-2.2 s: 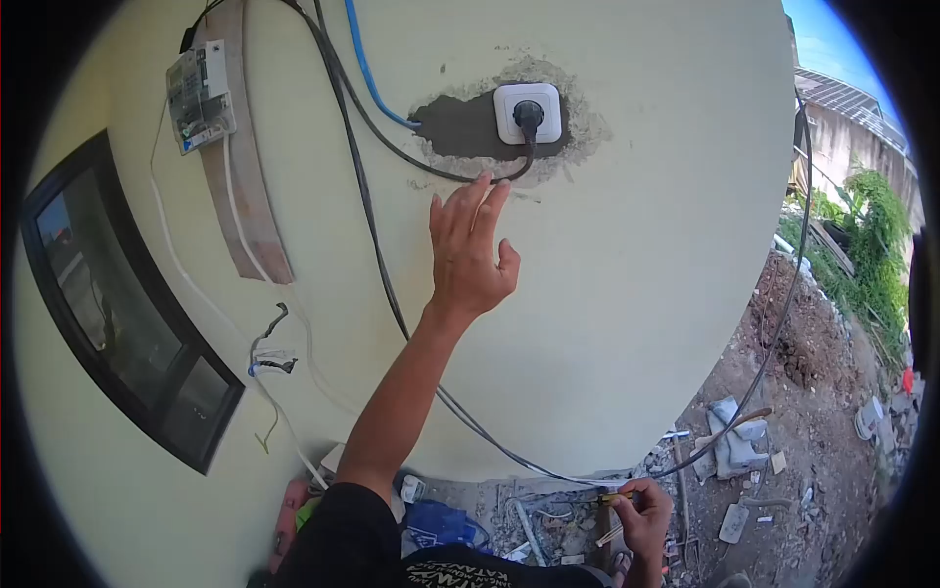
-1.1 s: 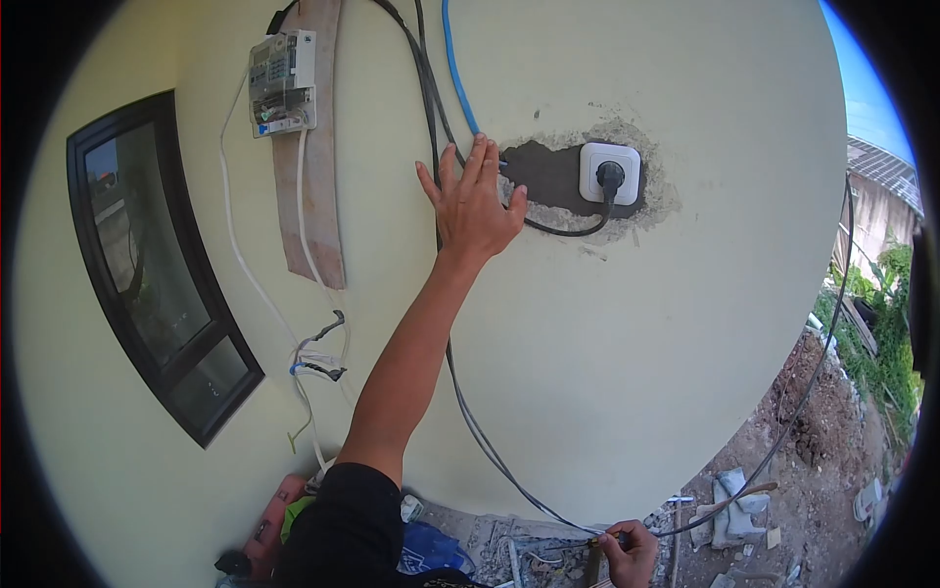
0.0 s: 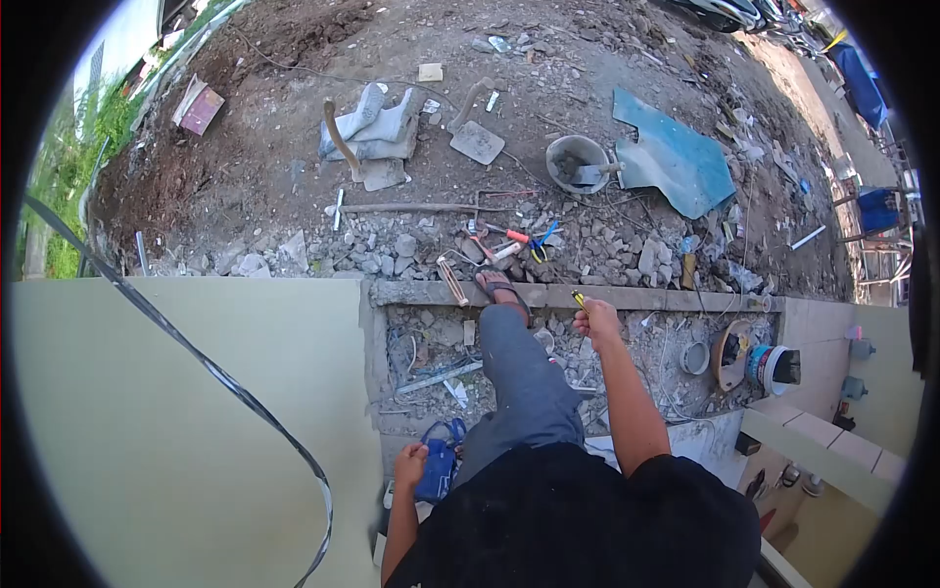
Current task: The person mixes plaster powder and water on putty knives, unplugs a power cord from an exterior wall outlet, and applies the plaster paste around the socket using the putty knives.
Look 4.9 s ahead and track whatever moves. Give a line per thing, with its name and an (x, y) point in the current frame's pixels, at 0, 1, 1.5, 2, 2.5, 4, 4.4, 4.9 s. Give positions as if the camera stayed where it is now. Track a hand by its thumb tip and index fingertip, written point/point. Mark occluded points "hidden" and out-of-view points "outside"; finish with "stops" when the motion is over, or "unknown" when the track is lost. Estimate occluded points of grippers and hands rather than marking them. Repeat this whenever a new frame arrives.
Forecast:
yellow and black screwdrivers: (580, 298) (532, 246) (500, 254) (461, 293) (473, 269) (642, 106) (607, 99) hidden
blue and yellow pliers: (539, 247) (532, 235) (497, 234) (461, 265) (476, 245) (655, 109) hidden hidden
thin red hand tool: (483, 247) (483, 247) (483, 247) (483, 247) (484, 243) (638, 111) hidden hidden
left hand: (429, 449)/(422, 445) (482, 267)/(477, 268) (496, 240)/(497, 245) (454, 281)/(457, 280) (467, 257)/(470, 257) (651, 97)/(651, 97) (623, 100)/(621, 98) (633, 94)/(624, 92)
right hand: (585, 299)/(581, 304) (531, 250)/(542, 244) (498, 252)/(504, 242) (485, 246)/(487, 243) (493, 242)/(494, 241) (682, 310)/(679, 316) (771, 206)/(768, 210) (757, 223)/(754, 226)

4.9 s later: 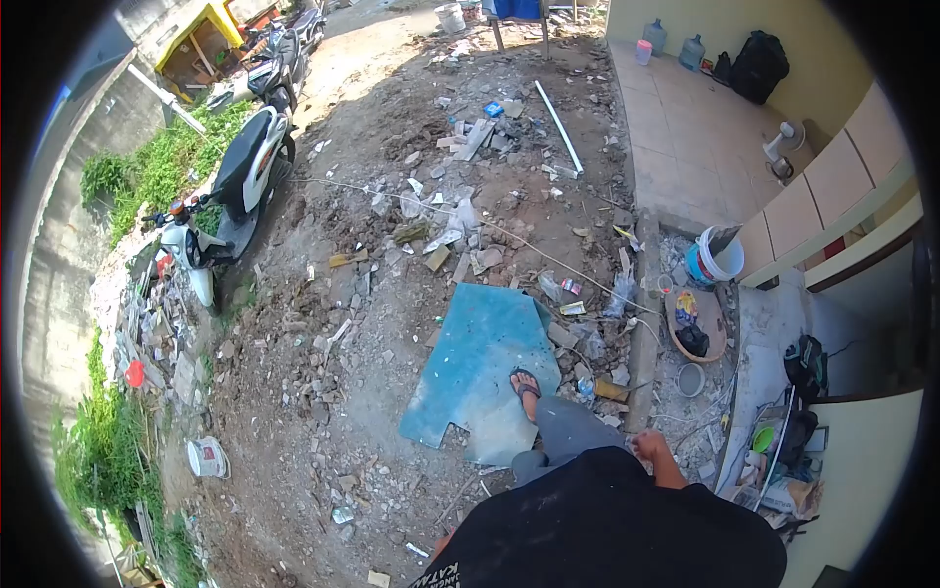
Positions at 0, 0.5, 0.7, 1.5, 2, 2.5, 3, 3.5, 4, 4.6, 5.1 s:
left hand: (454, 525)/(448, 525) (492, 262)/(495, 256) (517, 257)/(525, 255) (399, 285)/(413, 277) (375, 255)/(379, 252) (402, 228)/(403, 226) (393, 211)/(395, 209) (393, 205)/(397, 202) (387, 210)/(392, 207) stops
right hand: (633, 439)/(634, 443) (551, 317)/(559, 314) (524, 406)/(525, 407) (339, 400)/(342, 403) (309, 396)/(316, 400) (352, 326)/(354, 329) (346, 311)/(347, 317) (346, 298)/(348, 305) (338, 301)/(338, 308) (343, 301)/(344, 307) (347, 301)/(343, 306)

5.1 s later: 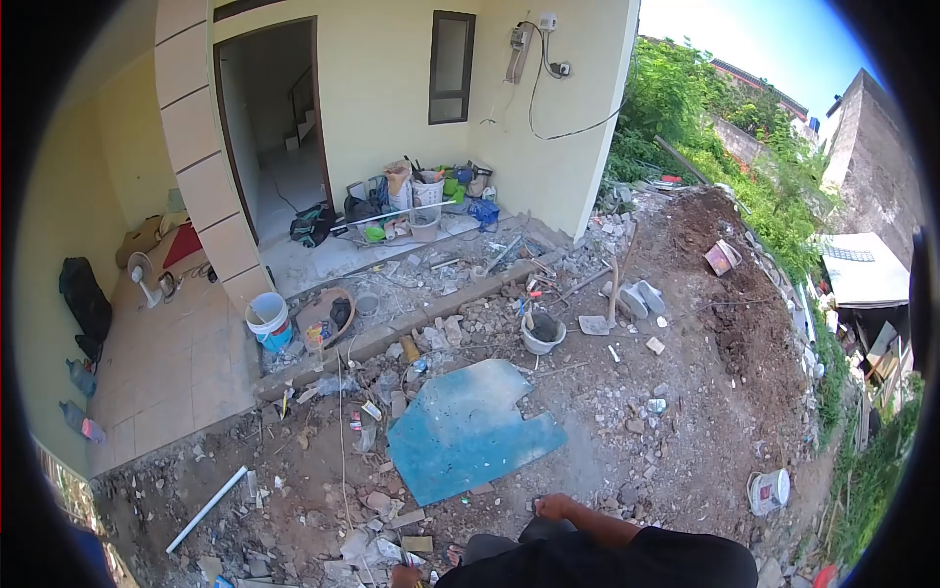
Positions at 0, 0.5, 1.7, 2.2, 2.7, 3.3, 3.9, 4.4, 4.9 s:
yellow and black screwdrivers: hidden hidden hidden (434, 382) (400, 282) (380, 211) (397, 227) (412, 242) (389, 264)
left hand: (423, 584)/(412, 582) (420, 573)/(408, 569) (418, 518)/(413, 524) (436, 365)/(424, 365) (403, 386)/(398, 391) (382, 204)/(380, 203) (390, 249)/(385, 253) (408, 239)/(402, 243) (377, 261)/(376, 269)
right hand: (532, 509)/(539, 515) (535, 514)/(539, 512) (559, 457)/(562, 458) (552, 334)/(553, 338) (531, 319)/(531, 321) (488, 262)/(490, 264) (507, 222)/(504, 230) (519, 199)/(519, 207) (443, 189)/(441, 195)

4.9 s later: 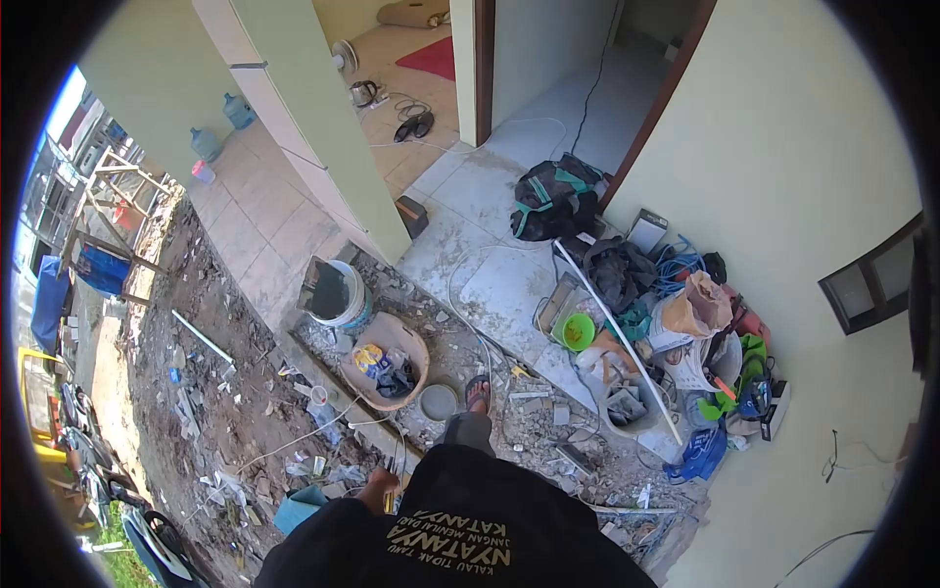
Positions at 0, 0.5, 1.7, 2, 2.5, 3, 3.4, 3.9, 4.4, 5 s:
yellow and black screwdrivers: (391, 500) (427, 236) (610, 138) hidden hidden hidden hidden hidden hidden hidden
blue and yellow pliers: hidden (436, 213) hidden hidden (640, 163) (638, 154) hidden hidden hidden hidden
left hand: (395, 476)/(387, 475) (441, 220)/(434, 216) (618, 139)/(614, 142) (634, 173)/(634, 176) (639, 167)/(646, 166) (559, 133)/(556, 135) (518, 111)/(519, 112) (552, 121)/(552, 124) (577, 234)/(580, 234) (587, 308)/(586, 297)
right hand: (594, 535)/(590, 525) (585, 396)/(578, 393) (582, 129)/(578, 133) (564, 116)/(562, 122) (564, 118)/(559, 121) (546, 138)/(541, 144) (451, 161)/(445, 166) (457, 163)/(453, 167) (501, 206)/(498, 208) (519, 236)/(515, 239)

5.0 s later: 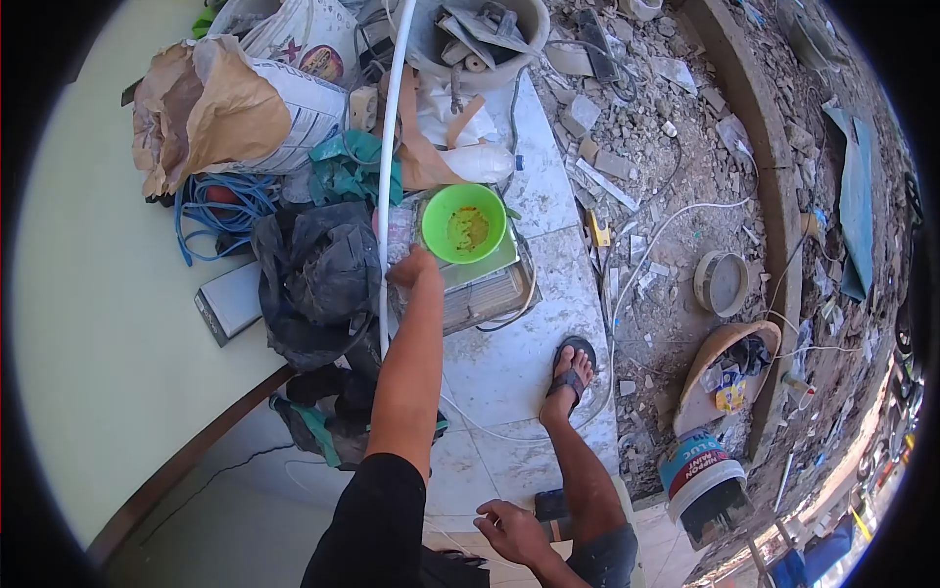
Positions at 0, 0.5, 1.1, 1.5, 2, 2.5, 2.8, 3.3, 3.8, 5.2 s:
wide red plaster-stained putty blade: (397, 231) (401, 241) (513, 446) (644, 562) outside outside outside outside hidden hidden
small plaster-covered putty blade: hidden hidden (545, 448) (684, 556) outside outside outside outside hidden hidden
left hand: (410, 252)/(400, 271) (412, 253)/(406, 266) (499, 454)/(492, 437) (661, 565)/(644, 559) outside outside outside outside unknown
right hand: (479, 522)/(485, 512) (482, 513)/(485, 506) (585, 492)/(633, 448) (714, 543)/(721, 511) outside outside outside outside unknown

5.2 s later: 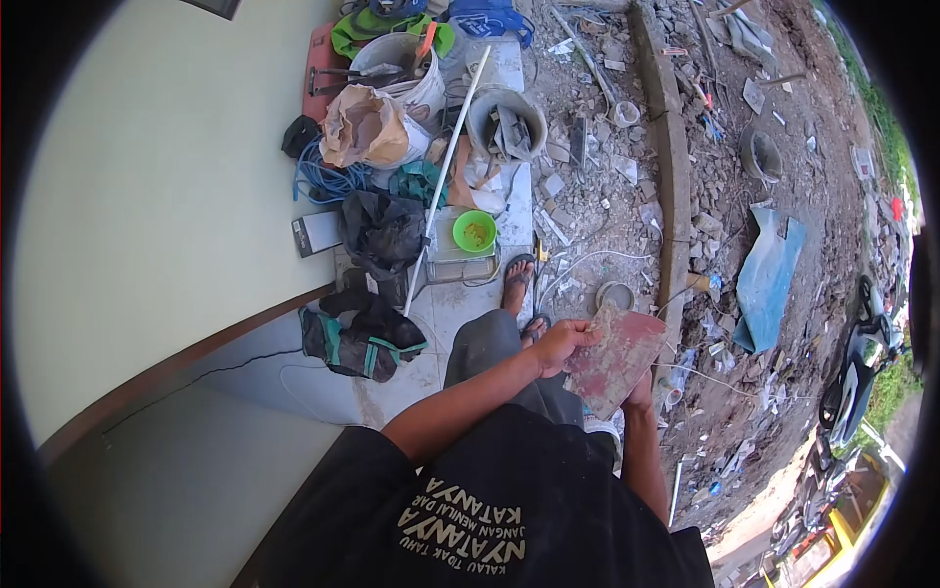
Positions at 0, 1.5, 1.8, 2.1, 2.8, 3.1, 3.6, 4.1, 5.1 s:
wide red plaster-stained putty blade: (613, 357) (629, 360) (636, 324) (641, 290) (727, 246) (769, 231) (760, 321) (704, 330) (698, 280)
small plaster-covered putty blade: hidden hidden hidden hidden hidden hidden (765, 306) (705, 295) (670, 276)
left hand: (600, 332)/(606, 336) (628, 331)/(629, 334) (630, 302)/(632, 303) (628, 271)/(633, 270) (734, 229)/(728, 230) (777, 222)/(765, 229) (774, 314)/(761, 317) (719, 337)/(711, 336) (700, 302)/(696, 295)
right hand: (627, 352)/(612, 335) (645, 368)/(642, 357) (648, 342)/(655, 324) (644, 329)/(640, 314) (725, 292)/(722, 281) (766, 269)/(758, 264) (766, 311)/(751, 303) (710, 293)/(695, 290) (679, 285)/(684, 280)

